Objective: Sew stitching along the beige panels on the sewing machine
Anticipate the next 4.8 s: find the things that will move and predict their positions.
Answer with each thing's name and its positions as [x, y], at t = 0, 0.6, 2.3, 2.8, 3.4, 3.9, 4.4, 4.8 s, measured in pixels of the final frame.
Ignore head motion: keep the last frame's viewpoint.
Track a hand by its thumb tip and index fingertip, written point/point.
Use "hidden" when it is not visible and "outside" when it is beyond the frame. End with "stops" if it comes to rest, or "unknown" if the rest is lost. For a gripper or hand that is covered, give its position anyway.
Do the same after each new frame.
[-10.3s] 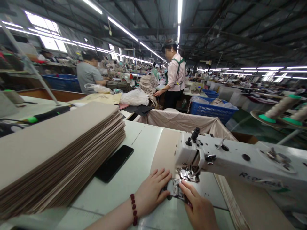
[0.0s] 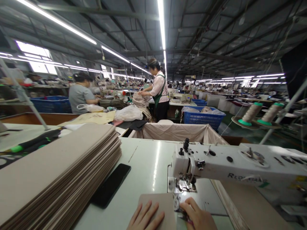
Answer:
beige panel: hidden [157, 224] hidden hidden [164, 199] [165, 196] [164, 184] [164, 176]
right hand: [194, 223]/[180, 207] [191, 213]/[177, 192] unknown

